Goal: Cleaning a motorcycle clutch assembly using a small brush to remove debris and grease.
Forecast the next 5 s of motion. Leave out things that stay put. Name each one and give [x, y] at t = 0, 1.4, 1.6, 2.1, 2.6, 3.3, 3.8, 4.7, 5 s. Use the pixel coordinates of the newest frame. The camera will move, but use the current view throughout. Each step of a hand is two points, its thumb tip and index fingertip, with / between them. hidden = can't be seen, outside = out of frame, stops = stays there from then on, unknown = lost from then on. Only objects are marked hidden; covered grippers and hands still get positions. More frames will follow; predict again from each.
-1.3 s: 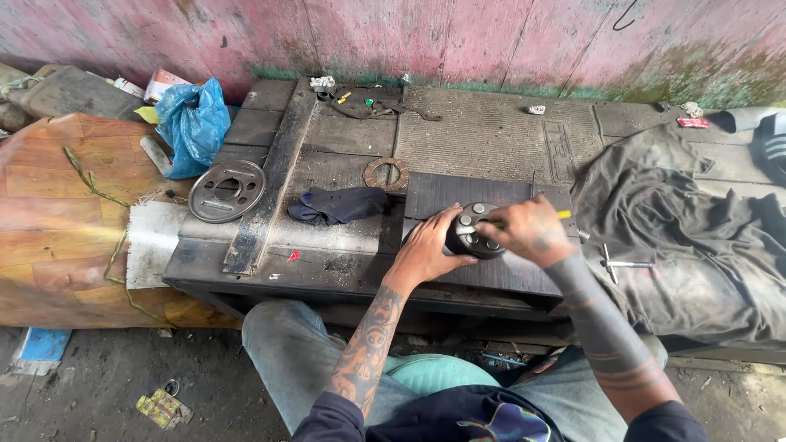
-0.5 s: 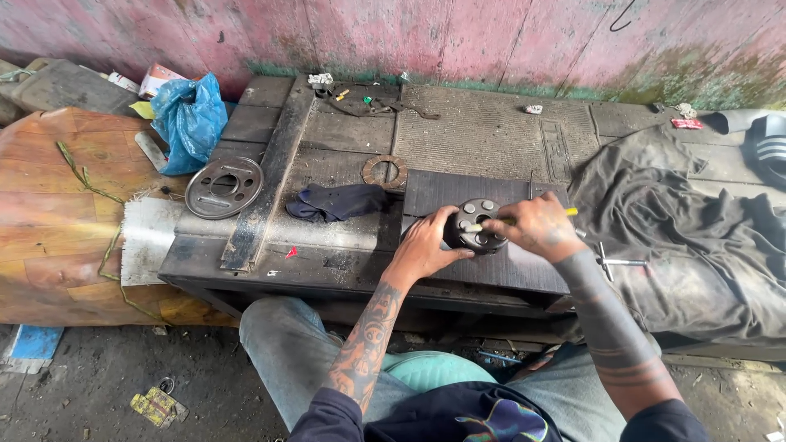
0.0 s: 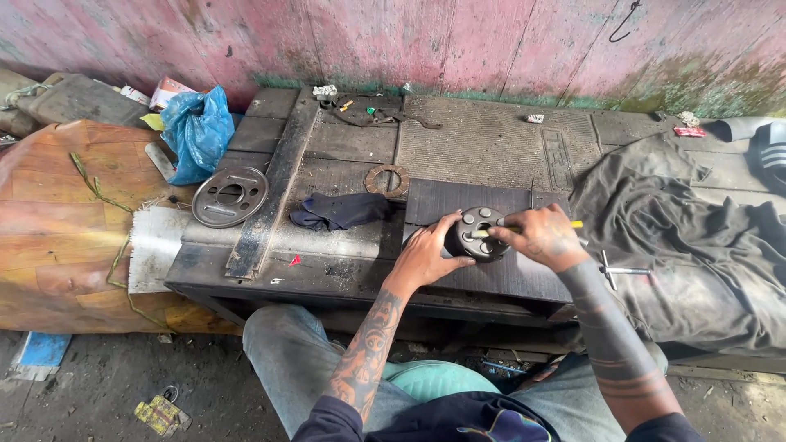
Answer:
round metal clutch assembly: [479, 235] [474, 233] [475, 233] [478, 232] [477, 230] [483, 239] [476, 253] stops
small yellow-handled brush: [528, 228] [503, 229] [504, 229] [507, 235] [507, 234] [528, 237] [521, 244] [535, 243] [523, 241]
left hand: [471, 264]/[460, 218] [464, 261]/[455, 211] [465, 262]/[455, 212] [465, 260]/[458, 211] [463, 258]/[458, 215] [491, 274]/[470, 217] [476, 294]/[468, 228] stops
right hand: [491, 231]/[509, 238] [467, 232]/[482, 235] [467, 229]/[481, 232] [470, 233]/[487, 237] [471, 236]/[486, 235] [488, 233]/[507, 244] [479, 246]/[491, 249] [497, 238]/[513, 245] [489, 235]/[503, 235]

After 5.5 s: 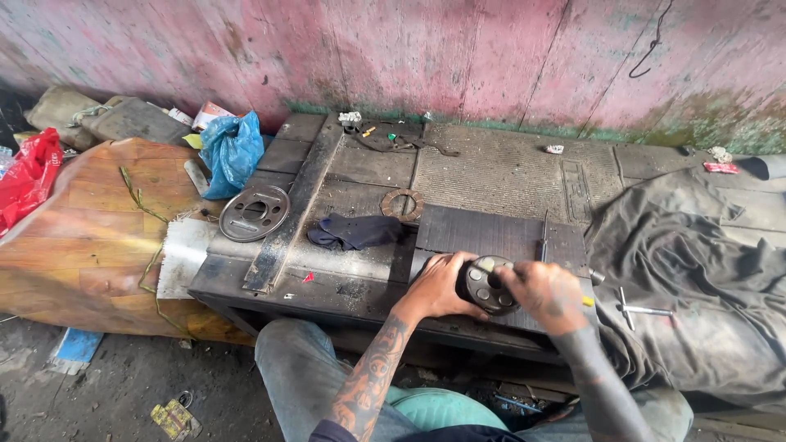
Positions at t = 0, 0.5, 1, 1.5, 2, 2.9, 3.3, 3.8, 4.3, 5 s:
small yellow-handled brush: [537, 282] [533, 281] [536, 280] [536, 288] [540, 292] [542, 280] [560, 276] [561, 256] stops
left hand: [484, 324]/[473, 260] [487, 323]/[474, 260] [482, 320]/[472, 260] [480, 320]/[475, 259] [480, 320]/[477, 260] [478, 319]/[480, 260] [470, 304]/[481, 254] [491, 316]/[484, 254] stops
right hand: [501, 267]/[514, 278] [495, 270]/[507, 279] [498, 267]/[513, 271] [506, 271]/[514, 278] [509, 271]/[517, 281] [512, 256]/[526, 273] [525, 273]/[543, 276] [525, 258]/[539, 267] stops

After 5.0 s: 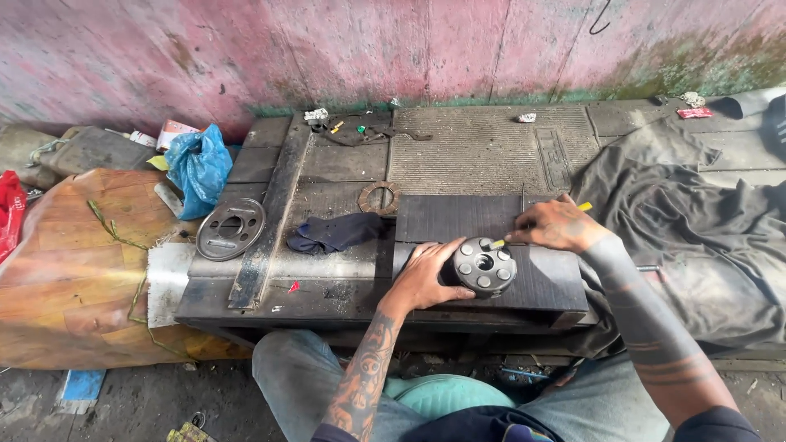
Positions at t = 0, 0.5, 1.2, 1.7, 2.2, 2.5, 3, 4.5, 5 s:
small yellow-handled brush: [540, 226] [538, 228] [542, 231] [542, 227] [552, 222] [534, 236] [544, 229] [543, 279] [546, 300]
right hand: [507, 235]/[521, 240] [505, 241]/[512, 242] [506, 240]/[518, 244] [509, 236]/[515, 238] [518, 232]/[526, 230] [503, 245]/[515, 252] [508, 239]/[513, 243] [507, 276]/[512, 272] [505, 287]/[519, 294]

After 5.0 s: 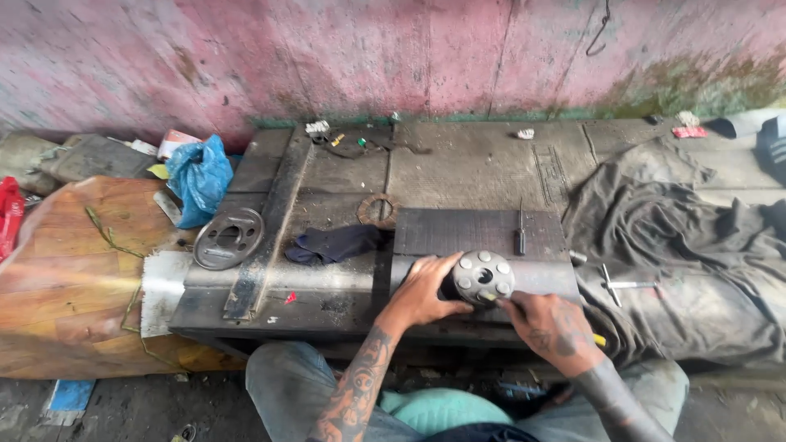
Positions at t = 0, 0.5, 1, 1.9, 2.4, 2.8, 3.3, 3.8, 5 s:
small yellow-handled brush: [542, 318] [559, 330] [546, 312] [569, 268] [546, 248] [541, 245] [546, 254] [542, 270] [534, 252]
left hand: [475, 311]/[461, 251] [495, 328]/[468, 239] [495, 321]/[463, 236] [489, 321]/[462, 235] [490, 316]/[463, 242] [486, 316]/[475, 245] [469, 302]/[475, 247] [488, 307]/[472, 247] [481, 318]/[465, 246]
right hand: [501, 305]/[515, 311] [531, 318]/[528, 305] [519, 319]/[517, 307] [535, 266]/[539, 263] [519, 261]/[518, 259] [519, 263]/[516, 254] [520, 270]/[521, 263] [514, 284]/[522, 279] [513, 258]/[518, 256]

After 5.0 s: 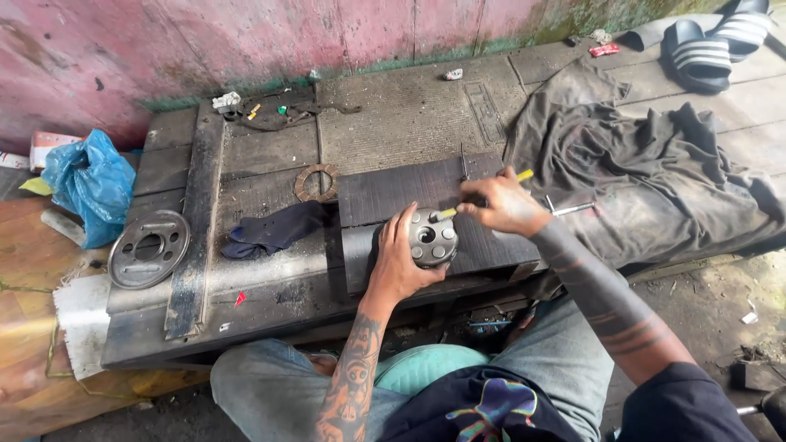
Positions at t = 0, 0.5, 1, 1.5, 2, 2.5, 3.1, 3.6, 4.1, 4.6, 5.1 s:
small yellow-handled brush: [483, 196] [485, 204] [496, 237] [500, 265] [491, 238] [496, 244] [490, 209] [486, 210] [482, 195] [492, 199] [492, 200]
right hand: [463, 207]/[468, 204] [465, 223]/[468, 220] [471, 232]/[465, 227] [480, 255]/[482, 256] [471, 225]/[470, 225] [474, 236]/[477, 239] [465, 226]/[465, 220] [461, 228]/[465, 223] [456, 209]/[457, 199] [468, 218]/[465, 205] [468, 223]/[463, 208]

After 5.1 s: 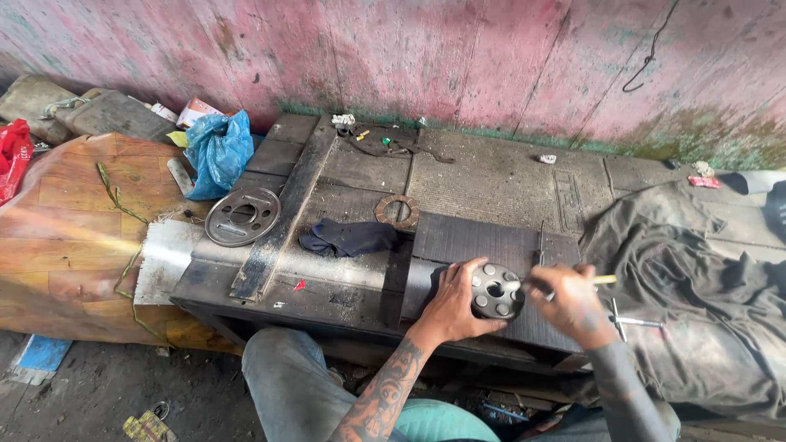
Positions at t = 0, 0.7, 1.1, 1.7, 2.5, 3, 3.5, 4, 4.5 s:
small yellow-handled brush: [560, 282] [561, 284] [562, 283] [546, 290] [563, 283] [560, 280] [567, 282] [566, 282] [553, 288]
right hand: [529, 296]/[529, 280] [530, 296]/[530, 290] [537, 285]/[537, 282] [517, 300]/[521, 296] [534, 289]/[536, 280] [531, 279]/[536, 281] [541, 287]/[540, 283] [536, 290]/[535, 282] [524, 300]/[524, 289]

